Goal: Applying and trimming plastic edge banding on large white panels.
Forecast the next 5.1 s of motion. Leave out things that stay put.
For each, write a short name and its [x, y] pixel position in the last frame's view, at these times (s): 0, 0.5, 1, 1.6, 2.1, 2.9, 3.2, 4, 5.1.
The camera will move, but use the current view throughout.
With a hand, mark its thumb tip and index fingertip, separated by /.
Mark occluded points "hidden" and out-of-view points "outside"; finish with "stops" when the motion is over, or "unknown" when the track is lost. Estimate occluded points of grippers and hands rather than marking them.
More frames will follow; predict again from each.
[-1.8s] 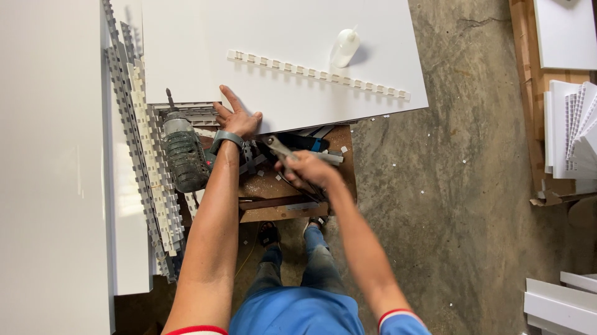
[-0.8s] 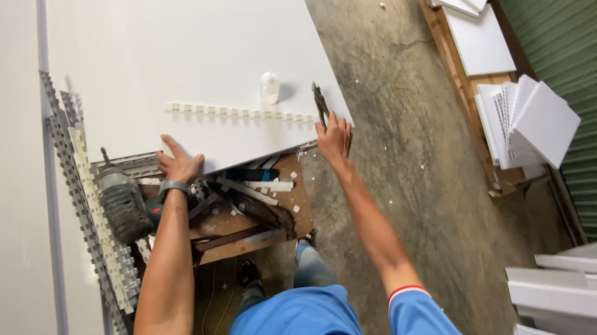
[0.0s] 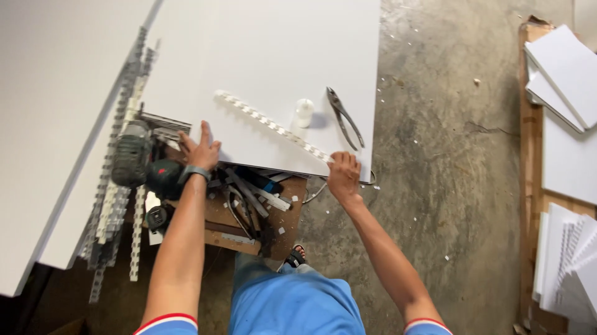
white notched plastic edge strip: [278, 128] [256, 202] [261, 189] [273, 183] [270, 182] [284, 180] [284, 181] [287, 182] [256, 204]
left hand: [220, 142]/[203, 121] [197, 183]/[184, 172] [200, 179]/[181, 173] [210, 177]/[191, 174] [210, 174]/[189, 173] [234, 171]/[201, 170] [256, 173]/[228, 174] [264, 173]/[226, 174] [242, 203]/[234, 184]
right hand: [329, 164]/[332, 157] [329, 228]/[326, 222] [350, 196]/[352, 193] [356, 191]/[360, 188] [355, 189]/[360, 188] [361, 186]/[367, 188] [361, 186]/[366, 189] [352, 186]/[367, 188] [342, 234]/[341, 221]

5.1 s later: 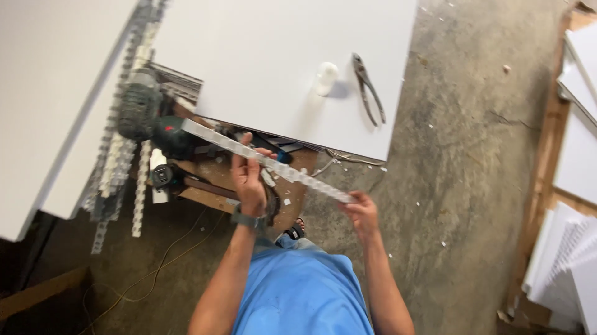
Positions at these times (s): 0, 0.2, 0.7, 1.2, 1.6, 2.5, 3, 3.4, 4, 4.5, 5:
white notched plastic edge strip: [269, 162] [301, 161] [202, 247] [146, 296] [158, 247] outside outside outside outside outside outside
dark metal tin snips: [247, 175] [247, 175] [247, 175] [247, 175] [245, 160] [254, 249] [264, 266] [264, 273] [260, 285] [262, 285] [258, 288]
left hand: [256, 157]/[249, 136] [287, 174]/[290, 153] [136, 245]/[143, 221] [219, 258]/[215, 242] [164, 247]/[167, 230] [205, 249]/[209, 237] [226, 247]/[225, 238] [222, 252]/[222, 245] [214, 256]/[218, 256] [213, 256]/[219, 254] [212, 253]/[216, 248]
right hand: [351, 203]/[352, 190] [332, 206]/[328, 187] [289, 238]/[276, 224] [230, 244]/[225, 243] [238, 191]/[254, 165] [286, 272]/[250, 249] [292, 286]/[259, 261] [294, 292]/[256, 249] [291, 297]/[251, 257] [295, 298]/[251, 257] [291, 302]/[247, 258]

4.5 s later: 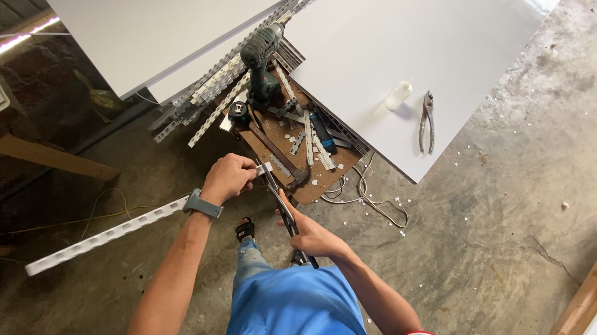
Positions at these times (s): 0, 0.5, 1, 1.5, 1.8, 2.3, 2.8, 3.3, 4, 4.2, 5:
white notched plastic edge strip: [151, 217] [144, 213] [147, 211] [151, 214] [151, 214] [152, 216] [173, 238] [223, 226] [278, 158] [298, 158] [332, 151]
dark metal tin snips: [283, 203] [279, 203] [277, 202] [275, 201] [274, 202] [271, 198] [298, 172] [298, 153] stops
left hand: [255, 170]/[258, 174] [255, 168]/[258, 170] [251, 170]/[254, 171] [251, 170]/[251, 177] [248, 171]/[249, 178] [248, 169]/[248, 177] [256, 177]/[262, 173] [237, 195]/[246, 189] [244, 107]/[258, 96] [240, 100]/[256, 92] [282, 116]/[284, 114]
right hand: [296, 241]/[281, 188] [291, 243]/[278, 186] [287, 242]/[277, 185] [290, 239]/[273, 188] [285, 237]/[270, 190] [280, 232]/[271, 188] [300, 195]/[307, 167] [290, 171]/[307, 146] [317, 224]/[315, 217] [364, 224]/[364, 218] [396, 200]/[401, 202]

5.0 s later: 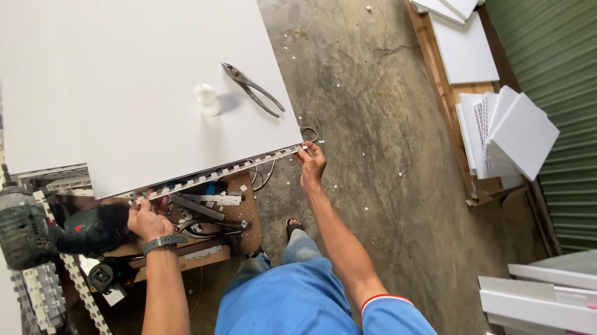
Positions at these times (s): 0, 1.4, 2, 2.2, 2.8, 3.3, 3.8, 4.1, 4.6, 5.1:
white notched plastic edge strip: [218, 173] [220, 174] [225, 172] [222, 173] [221, 171] [222, 173] [220, 172] [233, 163] [232, 154] [236, 151]
left hand: [142, 200]/[141, 195] [184, 184]/[163, 190] [206, 176]/[183, 177] [181, 182]/[117, 198] [164, 187]/[130, 174] [171, 188]/[127, 174] [175, 186]/[128, 198] [157, 175]/[161, 180] [189, 161]/[159, 169] [191, 160]/[149, 173]
right hand: [301, 148]/[305, 143] [290, 152]/[304, 145] [295, 151]/[309, 141] [295, 150]/[307, 139] [296, 149]/[303, 141] [296, 149]/[277, 149] [296, 146]/[288, 143] [300, 142]/[292, 141] [294, 134]/[285, 138] [315, 131]/[309, 133]

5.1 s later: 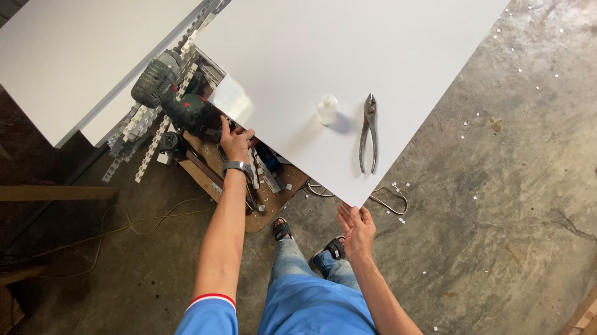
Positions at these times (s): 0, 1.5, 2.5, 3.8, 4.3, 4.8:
white notched plastic edge strip: [284, 158] [272, 156] [268, 155] [272, 154] [271, 151] [276, 159]
small white glue bottle: [326, 110] [326, 110] [326, 110] [326, 110] [326, 110] [302, 122]
left hand: [252, 132]/[221, 115] [220, 119]/[220, 118] [218, 119]/[218, 119] [222, 118]/[222, 118] [221, 114]/[222, 115] [226, 117]/[227, 120]
right hand: [355, 209]/[353, 204] [353, 210]/[353, 204] [346, 209]/[351, 210] [351, 209]/[357, 208] [308, 149]/[336, 136] [282, 122]/[302, 106]

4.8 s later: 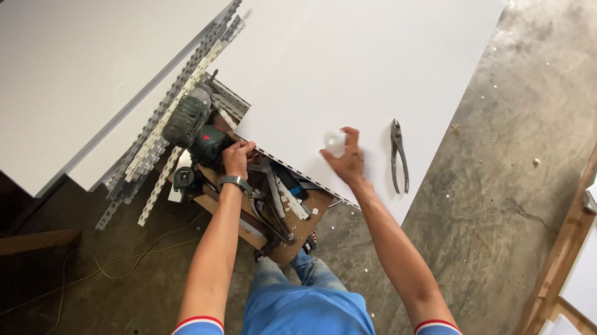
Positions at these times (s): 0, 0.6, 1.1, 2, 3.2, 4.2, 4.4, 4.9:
white notched plastic edge strip: [310, 181] [287, 161] [281, 161] [281, 160] [290, 163] [300, 170] [301, 170] [304, 172]
small white glue bottle: [335, 143] [300, 171] [294, 168] [295, 166] [305, 172] [315, 178] [317, 178] [326, 185]
left hand: [252, 142]/[253, 145] [245, 134]/[242, 133] [248, 138]/[241, 120] stops
right hand: [325, 147]/[345, 130] [292, 182]/[301, 159] [287, 181]/[297, 158] [289, 178]/[297, 156] [298, 183]/[307, 162] [308, 189]/[317, 168] [310, 190]/[318, 169] [318, 197]/[327, 175]

